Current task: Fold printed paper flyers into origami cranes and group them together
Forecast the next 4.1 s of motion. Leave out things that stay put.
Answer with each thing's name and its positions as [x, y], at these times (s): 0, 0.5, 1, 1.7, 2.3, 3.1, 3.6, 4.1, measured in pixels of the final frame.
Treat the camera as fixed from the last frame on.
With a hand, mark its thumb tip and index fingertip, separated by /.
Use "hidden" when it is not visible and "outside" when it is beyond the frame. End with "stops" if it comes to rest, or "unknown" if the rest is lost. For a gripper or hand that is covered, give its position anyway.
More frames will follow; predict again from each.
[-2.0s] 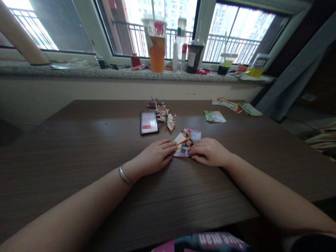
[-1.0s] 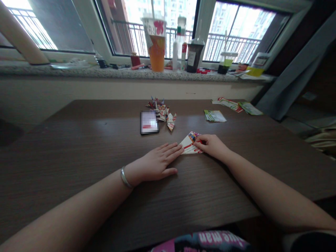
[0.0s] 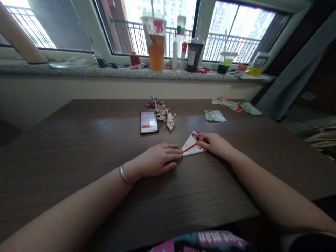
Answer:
left hand: [176, 165]/[186, 157] [178, 166]/[188, 155] [179, 165]/[188, 156] [180, 165]/[187, 156] [180, 164]/[186, 156] [175, 162]/[184, 160] [173, 161]/[181, 163] [175, 162]/[184, 160]
right hand: [198, 143]/[201, 145] [194, 145]/[196, 144] [189, 149]/[192, 150] [189, 150]/[191, 149] [188, 150]/[190, 150] [189, 151]/[191, 151] [189, 151]/[192, 151] [187, 151]/[189, 147]

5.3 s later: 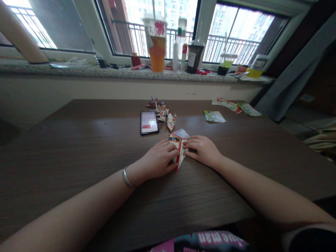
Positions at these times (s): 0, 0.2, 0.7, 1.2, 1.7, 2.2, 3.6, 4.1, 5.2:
left hand: [179, 164]/[180, 158] [180, 166]/[183, 157] [179, 164]/[180, 152] [179, 164]/[181, 152] [180, 166]/[181, 153] [179, 167]/[181, 152] [175, 163]/[180, 153] [176, 163]/[181, 147] [173, 151]/[173, 150]
right hand: [184, 154]/[183, 150] [184, 154]/[182, 150] [183, 158]/[181, 159] [184, 159]/[181, 159] [187, 150]/[185, 149] [189, 146]/[187, 143] [187, 149]/[182, 135] [195, 137]/[189, 140] [189, 152]/[181, 144]

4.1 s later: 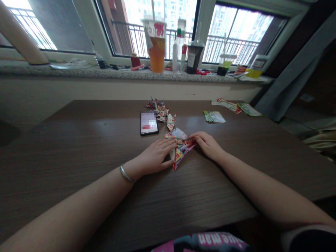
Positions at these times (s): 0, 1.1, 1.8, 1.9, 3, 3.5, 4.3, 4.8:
left hand: [175, 162]/[181, 146] [173, 150]/[173, 149] [173, 154]/[179, 150] [173, 154]/[179, 148] [169, 147]/[162, 143] [166, 146]/[161, 143] [162, 143]/[162, 142] [167, 143]/[168, 142]
right hand: [194, 137]/[189, 140] [188, 152]/[180, 144] [188, 160]/[181, 148] [189, 158]/[182, 149] [192, 146]/[189, 144] [190, 146]/[188, 138] [195, 144]/[188, 140] [194, 142]/[189, 140]

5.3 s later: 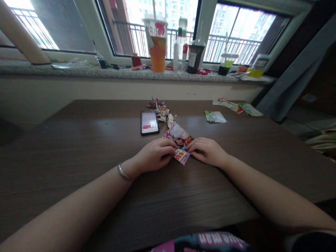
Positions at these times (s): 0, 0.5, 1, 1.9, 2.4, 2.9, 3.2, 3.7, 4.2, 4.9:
left hand: [171, 156]/[177, 156] [171, 162]/[184, 158] [179, 171]/[180, 160] [173, 148]/[170, 153] [170, 148]/[167, 152] [170, 147]/[167, 149] [169, 147]/[166, 149] [168, 147]/[166, 149] [168, 146]/[167, 147] [166, 147]/[171, 148]
right hand: [191, 154]/[189, 154] [190, 159]/[188, 159] [188, 156]/[187, 157] [189, 154]/[185, 152] [188, 154]/[183, 153] [187, 152]/[182, 152] stops

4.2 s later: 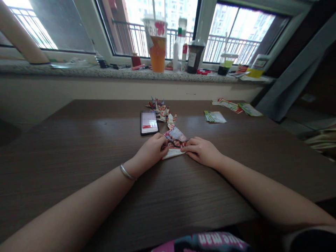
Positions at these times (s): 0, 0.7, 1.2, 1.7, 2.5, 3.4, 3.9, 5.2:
left hand: [168, 147]/[167, 148] [166, 148]/[171, 148] [173, 152]/[175, 151] [172, 153]/[174, 153] [177, 164]/[180, 155] [175, 166]/[183, 157] [174, 164]/[184, 156] [173, 164]/[182, 158]
right hand: [186, 153]/[181, 151] [187, 153]/[181, 151] [187, 152]/[182, 150] [187, 151]/[183, 150] [187, 152]/[184, 151] [188, 154]/[184, 153] [187, 157]/[183, 155] [205, 150]/[202, 153]

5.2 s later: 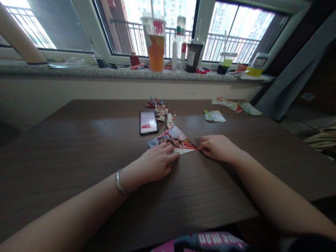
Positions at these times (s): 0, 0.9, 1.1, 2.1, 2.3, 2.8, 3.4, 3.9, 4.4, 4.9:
colorful printed flyer square: [174, 141] [174, 141] [174, 141] [175, 142] [175, 142] [175, 143] [177, 145] [178, 153] [183, 151] [184, 147]
left hand: [171, 164]/[180, 158] [174, 163]/[182, 154] [173, 162]/[179, 157] [158, 160]/[169, 163] [156, 160]/[167, 165] [156, 162]/[161, 169] [167, 158]/[170, 160] [177, 166]/[178, 155] [178, 172]/[184, 154] [176, 163]/[182, 152]
right hand: [203, 150]/[201, 152] [188, 155]/[184, 155] [189, 155]/[184, 155] [191, 155]/[186, 155] [191, 155]/[186, 155] [192, 155]/[186, 155] [195, 147]/[190, 149] [194, 146]/[187, 146] [193, 151]/[186, 147] [192, 157]/[185, 151]

